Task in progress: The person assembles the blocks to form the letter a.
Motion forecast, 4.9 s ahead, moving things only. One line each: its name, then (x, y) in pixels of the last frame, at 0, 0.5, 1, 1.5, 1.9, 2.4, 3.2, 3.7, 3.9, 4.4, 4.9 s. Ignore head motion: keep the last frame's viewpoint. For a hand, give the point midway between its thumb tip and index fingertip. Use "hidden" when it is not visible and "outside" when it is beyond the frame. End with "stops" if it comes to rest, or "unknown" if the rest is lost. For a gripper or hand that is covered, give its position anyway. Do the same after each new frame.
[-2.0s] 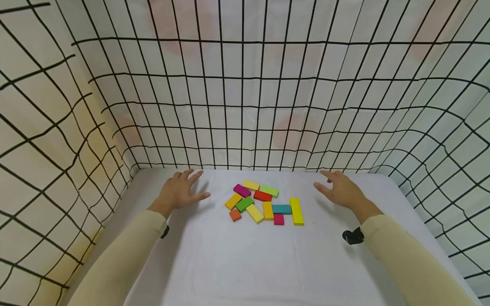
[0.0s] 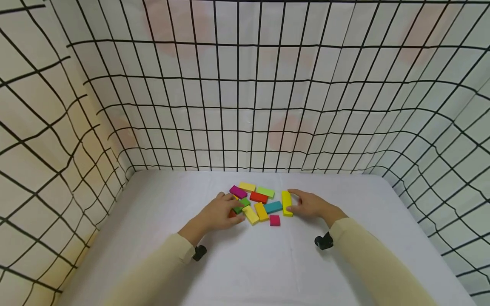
small pink square block: (275, 220) (275, 220) (276, 220) (281, 217) (285, 218) stops
left hand: (248, 213) (275, 222) (276, 221) (281, 221) (285, 221) (284, 221) (284, 221) (284, 222) (284, 223) (269, 197) (267, 189)

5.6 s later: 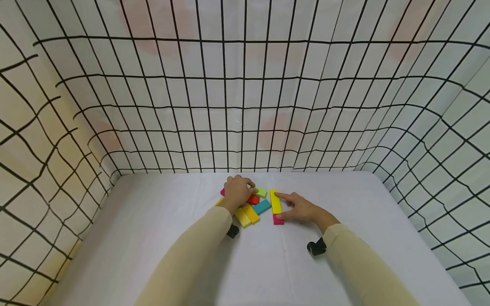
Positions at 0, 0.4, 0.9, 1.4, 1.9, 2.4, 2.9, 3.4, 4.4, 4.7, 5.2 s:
left hand: (260, 188) (259, 186) (258, 186) (261, 185) (261, 185) (254, 179) (240, 186) stops

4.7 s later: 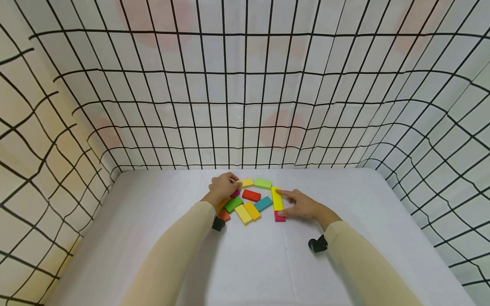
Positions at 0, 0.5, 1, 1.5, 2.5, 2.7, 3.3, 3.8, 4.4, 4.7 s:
teal block: (263, 203) (263, 203) (263, 203) (263, 203) (263, 209) (264, 211) (265, 215) stops
left hand: (243, 183) (243, 183) (243, 183) (246, 181) (262, 211) (262, 213) (265, 217) (265, 217) (252, 209) (250, 212)

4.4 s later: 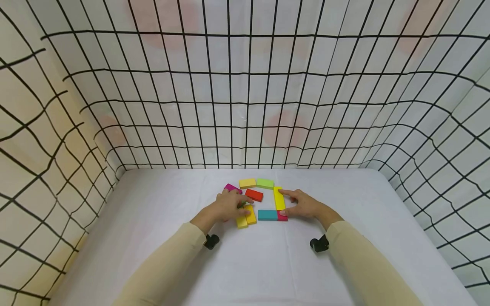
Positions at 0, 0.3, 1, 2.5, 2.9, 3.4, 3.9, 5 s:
pale yellow block: (241, 221) (241, 221) (241, 221) (241, 221) (241, 221) (238, 220) (244, 229) (278, 245)
left hand: (254, 208) (252, 211) (244, 213) (249, 214) (242, 216) (238, 227) (247, 236) (278, 244)

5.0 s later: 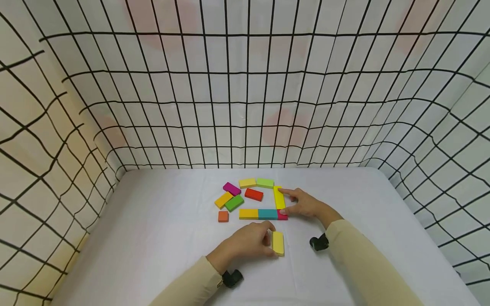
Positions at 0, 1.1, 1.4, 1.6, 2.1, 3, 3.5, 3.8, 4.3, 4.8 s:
pale yellow block: (278, 243) (285, 230) stops
green block: (234, 202) (234, 202) (234, 202) (234, 202) (234, 202) (236, 201) (235, 204) (230, 209) (228, 213) (232, 226)
left hand: (279, 242) (289, 232) (289, 232) (289, 231) (289, 231) (246, 203) (240, 200) (236, 207) (231, 213) (236, 226)

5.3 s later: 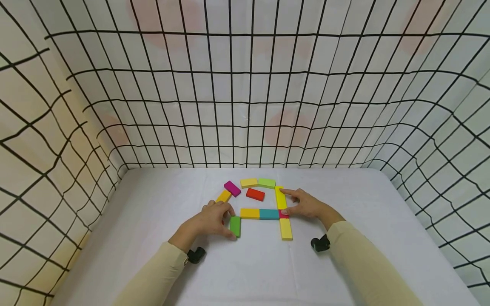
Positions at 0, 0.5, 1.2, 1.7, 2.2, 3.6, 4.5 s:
small orange square block: (222, 219) (222, 219) (222, 219) (216, 224) (215, 225) (251, 233) (282, 249)
left hand: (238, 226) (238, 227) (231, 226) (219, 226) (215, 227) (250, 234) (279, 251)

